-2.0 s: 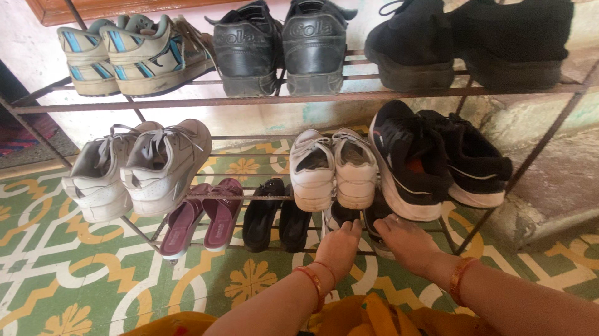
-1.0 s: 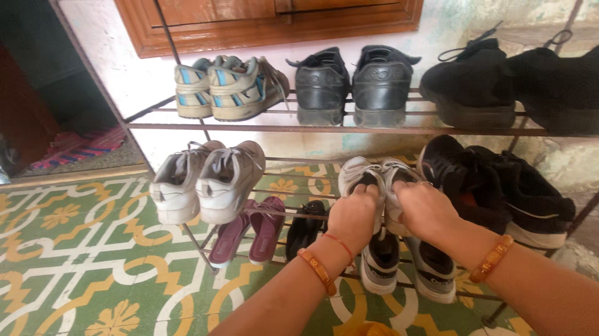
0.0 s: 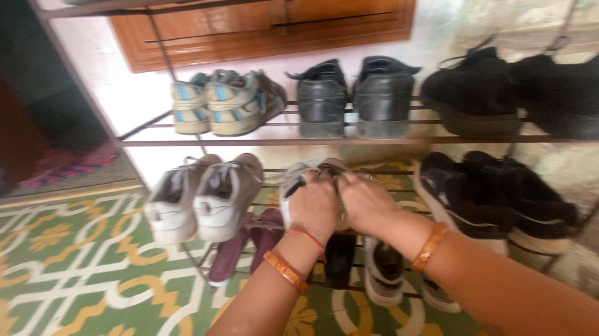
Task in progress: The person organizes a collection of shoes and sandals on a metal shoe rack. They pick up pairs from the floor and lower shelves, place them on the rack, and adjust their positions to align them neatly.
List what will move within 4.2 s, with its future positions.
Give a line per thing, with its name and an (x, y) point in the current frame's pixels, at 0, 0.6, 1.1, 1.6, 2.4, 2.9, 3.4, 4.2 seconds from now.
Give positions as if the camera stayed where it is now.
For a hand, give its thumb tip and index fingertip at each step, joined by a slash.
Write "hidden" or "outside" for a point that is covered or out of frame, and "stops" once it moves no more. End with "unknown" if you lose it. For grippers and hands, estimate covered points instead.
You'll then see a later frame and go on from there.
small white sneaker: (298, 189) (294, 202) stops
small white sneaker: (332, 187) (331, 199) stops
black sneaker with white sole: (461, 201) (451, 187) (434, 168) (401, 186) (394, 199) stops
black sneaker with white sole: (524, 201) (517, 191) (500, 183) (465, 200) hidden hidden (450, 196) (450, 196)
chunky grey-white sneaker: (176, 201) (176, 201) (176, 201) (176, 201) (164, 199) (183, 190) (192, 187) (192, 198)
chunky grey-white sneaker: (227, 197) (227, 197) (227, 197) (227, 197) (213, 197) (231, 195) (229, 192) (226, 199)
left hand: (329, 198)/(325, 185) (498, 246)/(487, 210) (446, 211)/(460, 193) (390, 216)/(402, 191) (156, 231)/(153, 209) (172, 211)/(174, 199) (179, 208)/(185, 200) (288, 213)/(293, 211)
right hand: (343, 214)/(344, 184) (535, 223)/(533, 200) (498, 201)/(502, 192) (438, 181)/(443, 178) (187, 237)/(191, 204) (219, 226)/(213, 198) (216, 231)/(217, 195) (330, 223)/(322, 204)

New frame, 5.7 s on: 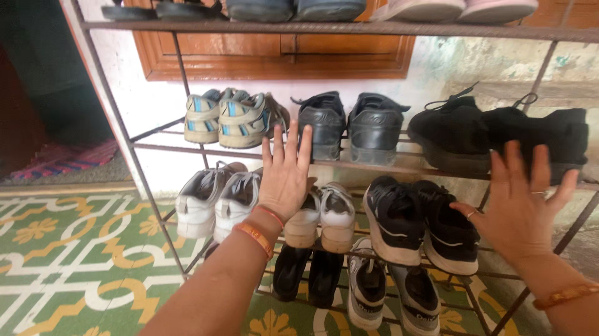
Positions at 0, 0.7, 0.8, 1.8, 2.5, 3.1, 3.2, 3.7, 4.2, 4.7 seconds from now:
metal shoe rack: (337, 173) (348, 165) (348, 167) (348, 169) (356, 176) (356, 176) (350, 177) (346, 188) (339, 194) (340, 183)
left hand: (312, 175)/(304, 126) (295, 157)/(288, 121) (294, 154)/(289, 123) (294, 161)/(292, 159) (337, 266)/(330, 217) (314, 246)/(322, 227) (312, 244)/(322, 228) (305, 241)/(311, 224) (309, 249)/(310, 234) (307, 244)/(309, 231)
right hand: (443, 201)/(495, 153) (470, 189)/(494, 157) (469, 188)/(493, 155) (467, 177)/(491, 150) (444, 249)/(469, 205) (418, 255)/(409, 220) (419, 249)/(410, 220) (405, 255)/(400, 228) (403, 253)/(400, 226) (404, 249)/(396, 225)

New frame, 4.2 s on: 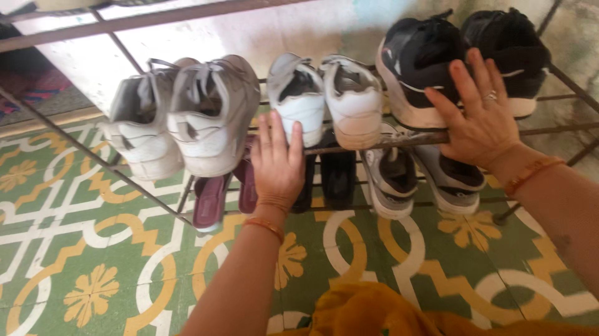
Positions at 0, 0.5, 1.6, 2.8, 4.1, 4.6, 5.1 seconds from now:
metal shoe rack: (328, 42) (328, 23) (317, 33) (323, 64) (327, 79) (327, 67) (333, 40)
left hand: (297, 144)/(295, 121) (295, 138)/(293, 118) (300, 134)/(301, 112) (299, 140)/(295, 113) (303, 140)/(298, 112) (310, 146)/(295, 101) (313, 161)/(295, 100)
right hand: (427, 131)/(426, 90) (428, 126)/(419, 90) (433, 115)/(423, 81) (439, 117)/(430, 87) (443, 115)/(446, 79) (410, 156)/(456, 118) (431, 162)/(458, 110)

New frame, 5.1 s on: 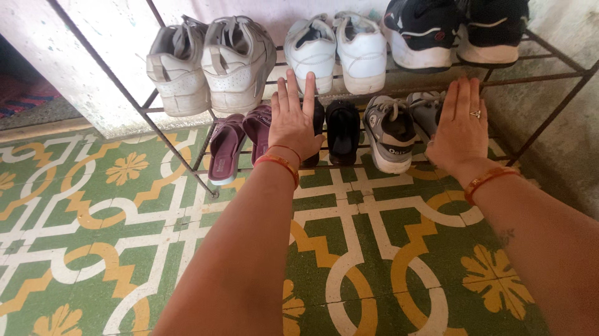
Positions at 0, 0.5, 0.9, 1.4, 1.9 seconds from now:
metal shoe rack: (342, 19) outside stops
left hand: (323, 138)/(306, 74) (304, 134)/(298, 93) (274, 61)/outside (333, 19)/outside unknown
right hand: (435, 136)/(459, 82) (440, 141)/(446, 81) (463, 57)/outside unknown

